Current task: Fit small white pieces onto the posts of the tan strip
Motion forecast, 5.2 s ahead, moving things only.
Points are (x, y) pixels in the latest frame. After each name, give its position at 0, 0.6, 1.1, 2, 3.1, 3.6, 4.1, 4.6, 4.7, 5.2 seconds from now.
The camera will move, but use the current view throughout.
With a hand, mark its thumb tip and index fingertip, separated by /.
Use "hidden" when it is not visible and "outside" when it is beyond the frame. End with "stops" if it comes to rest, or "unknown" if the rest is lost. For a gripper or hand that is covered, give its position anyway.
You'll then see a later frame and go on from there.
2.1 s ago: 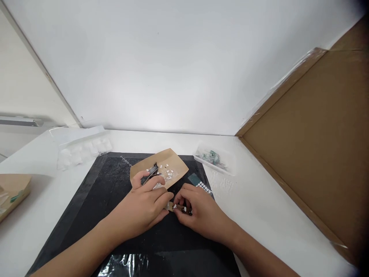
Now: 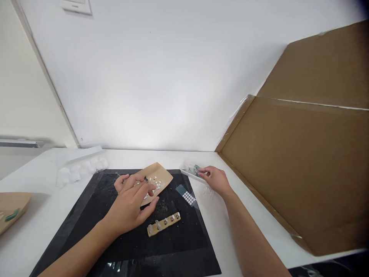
black nail file: hidden hidden hidden (141, 184) (141, 183) (146, 178) (142, 177) (143, 179) (144, 179) (141, 182)
clear nail tip: hidden hidden hidden (207, 166) (183, 175) (154, 177) (149, 173) (150, 175) (151, 175) (148, 178)
left hand: (153, 196)/(156, 191) (148, 189)/(149, 185) (142, 184)/(139, 184) (141, 186)/(137, 186) (137, 186)/(136, 189) (148, 177)/(148, 185) (145, 177)/(149, 180) (146, 179)/(150, 181) (145, 180)/(150, 183) (144, 180)/(142, 199)
right hand: (199, 172)/(198, 171) (204, 168)/(201, 168) (203, 166)/(202, 168) (207, 166)/(207, 167) (185, 175)/(185, 179) (156, 177)/(158, 181) (152, 173)/(153, 178) (153, 173)/(156, 181) stops

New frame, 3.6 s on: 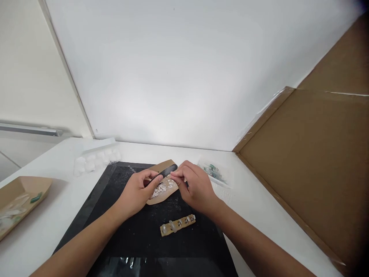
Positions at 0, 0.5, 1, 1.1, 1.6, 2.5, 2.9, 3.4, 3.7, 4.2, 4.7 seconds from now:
clear nail tip: (170, 175) (164, 170) (165, 172) (166, 172) (163, 175) (162, 171) (170, 161) (165, 168) (165, 167) (161, 173) (160, 172)
left hand: (164, 175)/(162, 182) (160, 174)/(163, 177) (160, 176)/(164, 178) (160, 176)/(164, 179) (159, 177)/(156, 196) (157, 175)/(154, 193) (159, 177)/(165, 168) (157, 176)/(161, 172) (157, 175)/(161, 171) (156, 176)/(159, 174) (155, 175)/(157, 176)
right hand: (173, 175)/(174, 179) (167, 170)/(168, 175) (168, 170)/(172, 179) (169, 169)/(172, 177) (168, 169)/(171, 179) (167, 169)/(170, 178) (172, 159)/(176, 165) (168, 167)/(171, 174) (168, 166)/(171, 172) (166, 168)/(168, 177) (165, 168)/(168, 176)

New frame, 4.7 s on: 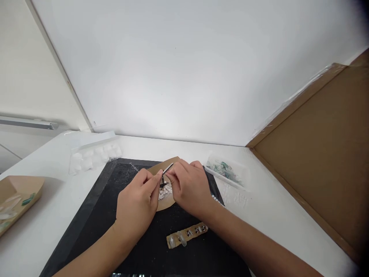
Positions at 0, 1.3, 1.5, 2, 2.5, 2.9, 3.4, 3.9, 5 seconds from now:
black nail file: (164, 172) (164, 186) stops
clear nail tip: (165, 174) (191, 202) (188, 204) (193, 215) (195, 218) (182, 203) (185, 212) (187, 214) (188, 220)
left hand: (160, 178)/(161, 178) (186, 204)/(194, 201) (186, 202)/(188, 200) (190, 211)/(189, 202) (186, 208)/(185, 211) (176, 203)/(184, 207) (179, 211)/(183, 217) (182, 212)/(181, 219) (185, 216)/(184, 221)
right hand: (171, 169)/(174, 178) (193, 201)/(199, 211) (192, 203)/(200, 214) (190, 215)/(195, 208) (192, 229)/(195, 214) (193, 247)/(191, 225) (189, 248)/(189, 227) (190, 246)/(190, 226) (191, 250)/(190, 228)

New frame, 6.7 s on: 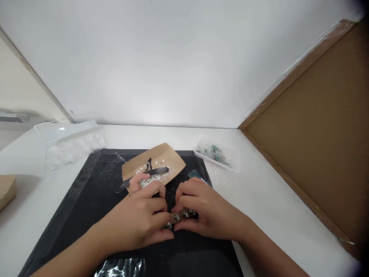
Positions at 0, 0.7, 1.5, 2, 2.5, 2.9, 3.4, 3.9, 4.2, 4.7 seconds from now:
left hand: (174, 230)/(164, 223) (174, 224)/(164, 224) (175, 226)/(166, 218) (176, 212)/(175, 216) (173, 208)/(176, 214) (174, 207)/(176, 214) (174, 209)/(175, 216) (178, 214)/(178, 222) (176, 211)/(177, 223) (175, 210)/(178, 220)
right hand: (175, 228)/(177, 214) (175, 223)/(180, 214) (175, 229)/(177, 211) (175, 231)/(180, 207) (173, 219)/(177, 203) (173, 225)/(176, 204) (173, 227)/(176, 206) (175, 230)/(173, 205) (177, 220)/(170, 202) (178, 217)/(178, 212)

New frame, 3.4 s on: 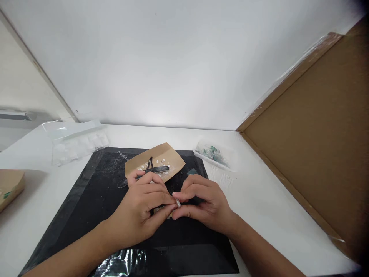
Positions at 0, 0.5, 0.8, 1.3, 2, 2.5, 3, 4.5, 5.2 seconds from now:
left hand: (174, 203)/(175, 209) (178, 207)/(178, 215) (177, 205)/(177, 215) (176, 203)/(178, 212) (173, 203)/(175, 214) (176, 203)/(178, 212) (178, 205)/(177, 211) (154, 180)/(169, 170) (157, 184)/(170, 168)
right hand: (173, 218)/(177, 200) (175, 221)/(173, 199) (177, 212)/(171, 195) (178, 209)/(178, 204) (178, 209)/(182, 208) (178, 228)/(177, 195) (179, 221)/(176, 200) (174, 221)/(174, 206) (175, 223)/(176, 206)

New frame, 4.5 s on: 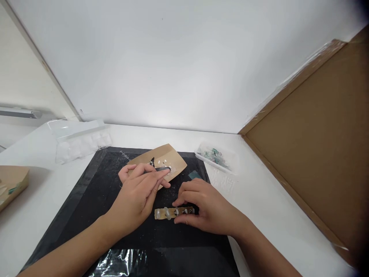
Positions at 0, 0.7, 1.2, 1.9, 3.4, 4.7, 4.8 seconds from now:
small white adhesive piece: (186, 211) (186, 211) (186, 211) (186, 211) (186, 198) (175, 196) (175, 196)
left hand: (156, 180)/(172, 171) (160, 185)/(172, 169) (171, 223)/(167, 215) (173, 219)/(163, 217) (172, 222)/(166, 214) (173, 199)/(178, 196) (172, 198)/(177, 195)
right hand: (176, 223)/(176, 207) (176, 224)/(177, 208) (179, 223)/(177, 209) (179, 218)/(177, 211) (186, 200)/(180, 183) (179, 196)/(186, 192) (179, 195)/(188, 193)

